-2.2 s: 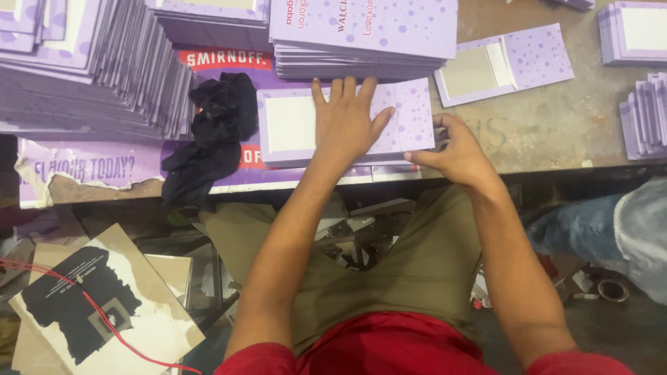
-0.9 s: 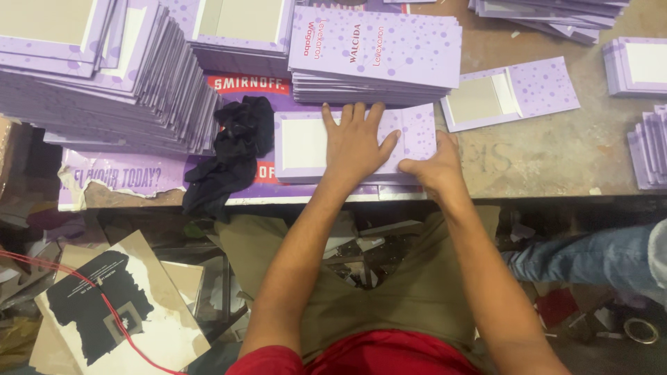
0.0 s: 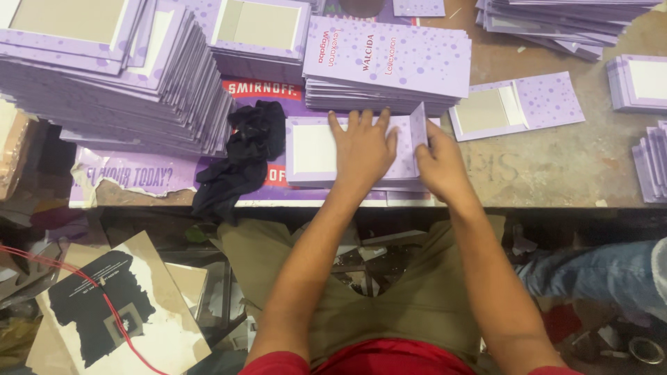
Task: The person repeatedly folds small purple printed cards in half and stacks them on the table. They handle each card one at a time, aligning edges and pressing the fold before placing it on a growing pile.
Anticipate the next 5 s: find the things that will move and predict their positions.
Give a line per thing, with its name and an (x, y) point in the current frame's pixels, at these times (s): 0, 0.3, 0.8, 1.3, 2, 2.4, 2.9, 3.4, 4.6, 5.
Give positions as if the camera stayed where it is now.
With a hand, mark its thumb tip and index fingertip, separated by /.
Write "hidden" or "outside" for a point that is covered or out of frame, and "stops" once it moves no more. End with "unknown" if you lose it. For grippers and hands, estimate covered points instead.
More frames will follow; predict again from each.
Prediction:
left hand: (394, 132)/(384, 109) (389, 128)/(378, 109) (388, 125)/(377, 108) (370, 133)/(361, 90) (372, 119)/(357, 97) (372, 154)/(371, 120) (374, 145)/(367, 114) (369, 170)/(372, 130) (370, 148)/(367, 125) (378, 183)/(370, 150)
right hand: (420, 150)/(412, 124) (433, 142)/(418, 124) (430, 132)/(419, 129) (415, 156)/(413, 138) (406, 164)/(405, 152) (405, 166)/(404, 153) (405, 166)/(404, 153) (405, 166)/(404, 153) (406, 164)/(408, 152) (405, 167)/(412, 155)

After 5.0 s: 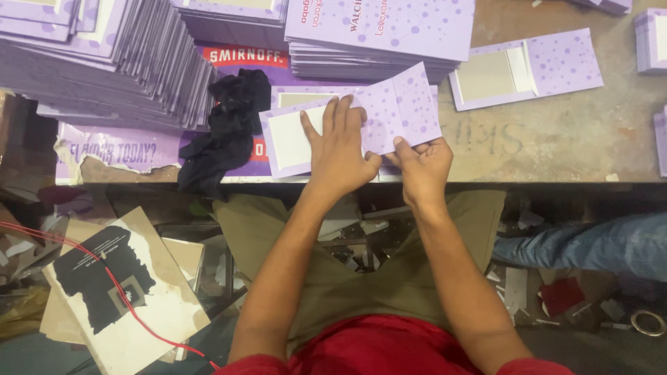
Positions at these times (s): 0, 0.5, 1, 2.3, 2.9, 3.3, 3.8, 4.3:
purple dotted printed card: (352, 125) (351, 126) (349, 128) (345, 131) (373, 127) (352, 128) (337, 124) (386, 124)
left hand: (369, 157)/(360, 120) (362, 135)/(341, 109) (352, 98)/(331, 83) (360, 113)/(339, 86) (370, 151)/(379, 143) (358, 162)/(383, 128) (352, 116)/(324, 67) (377, 109)/(358, 70)
right hand: (399, 140)/(408, 125) (396, 136)/(402, 123) (394, 138)/(395, 125) (382, 144)/(380, 142) (425, 120)/(425, 107) (415, 112)/(421, 96) (345, 156)/(364, 108) (444, 112)/(430, 97)

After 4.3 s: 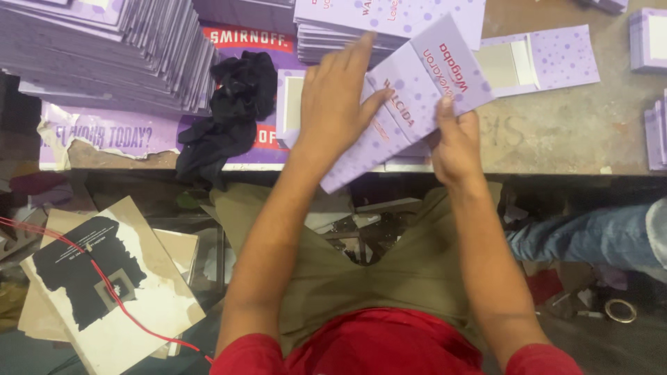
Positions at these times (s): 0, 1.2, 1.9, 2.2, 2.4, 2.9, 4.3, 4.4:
purple dotted printed card: (391, 106) (390, 22) (389, 10) outside outside outside stops
left hand: (383, 91)/(365, 50) (356, 17)/(359, 17) (361, 28)/(362, 29) (363, 13)/(367, 22) (364, 14)/(366, 28) (391, 62)/(372, 60) (411, 115)/(396, 70) (409, 115)/(393, 75)
right hand: (447, 98)/(432, 83) (549, 322)/(564, 308) (530, 284)/(540, 271) (497, 137)/(508, 113) (462, 156)/(470, 136) (424, 130)/(443, 120) (421, 130)/(464, 106) (421, 133)/(458, 112)

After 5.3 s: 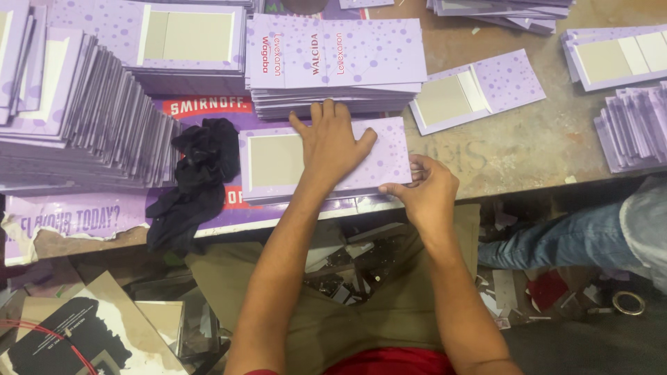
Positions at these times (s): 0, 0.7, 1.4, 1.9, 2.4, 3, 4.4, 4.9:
left hand: (370, 134)/(341, 117) (378, 136)/(348, 121) (367, 137)/(361, 121) (355, 133)/(365, 122) (354, 133)/(361, 124) (331, 137)/(324, 124) (330, 132)/(320, 131) (329, 133)/(320, 131)
right hand: (382, 184)/(407, 160) (385, 162)/(401, 148) (380, 162)/(403, 136) (372, 130)/(399, 114) (380, 182)/(405, 153) (384, 169)/(392, 157) (372, 154)/(382, 135) (370, 153)/(381, 137)

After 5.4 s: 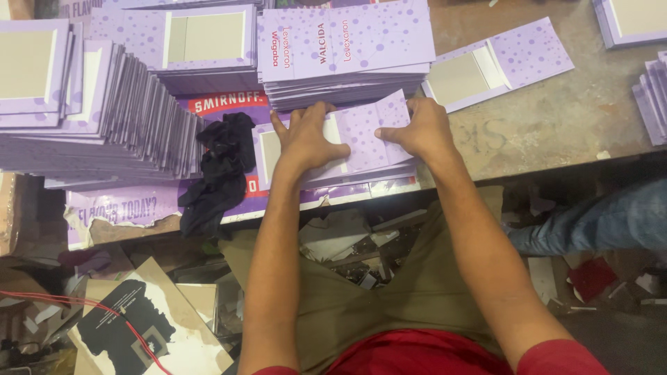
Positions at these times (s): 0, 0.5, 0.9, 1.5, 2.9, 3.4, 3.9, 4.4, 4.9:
purple dotted printed card: (337, 143) (337, 140) (335, 140) (334, 142) (337, 140) (327, 137) (345, 124) (342, 131) (341, 148)
left hand: (346, 152)/(330, 112) (345, 120)/(330, 115) (338, 116)/(326, 102) (350, 174)/(344, 155) (334, 140)/(321, 113) (332, 154)/(324, 117) (351, 132)/(320, 87) (330, 146)/(333, 140) (390, 156)/(379, 111)
right hand: (380, 135)/(393, 120) (380, 134)/(393, 120) (378, 132)/(392, 123) (378, 133)/(388, 125) (364, 148)/(369, 128) (329, 177)/(346, 122) (386, 131)/(384, 111) (438, 109)/(404, 103) (398, 137)/(395, 115)

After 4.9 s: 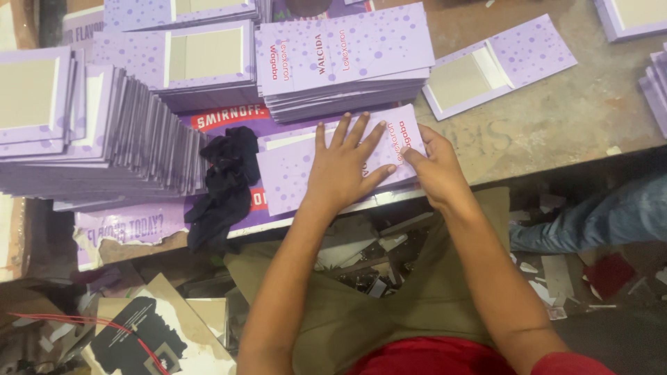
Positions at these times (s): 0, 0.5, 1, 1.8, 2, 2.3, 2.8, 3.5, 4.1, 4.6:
purple dotted printed card: (344, 160) (334, 166) (340, 163) (337, 156) (334, 152) (340, 148) (352, 147) (367, 84) (346, 35) (354, 37)
left hand: (394, 168)/(381, 123) (386, 170)/(375, 124) (367, 147)/(357, 124) (345, 136)/(345, 119) (351, 133)/(346, 116) (355, 130)/(349, 113) (350, 128)/(334, 102) (329, 93)/(329, 95) (324, 58)/(338, 67) (366, 112)/(361, 106)
right hand: (401, 147)/(397, 125) (379, 175)/(392, 135) (411, 154)/(411, 133) (351, 173)/(366, 146) (344, 173)/(367, 142) (367, 158)/(370, 144) (401, 142)/(393, 124) (484, 140)/(452, 123) (438, 172)/(436, 157) (418, 167)/(428, 152)

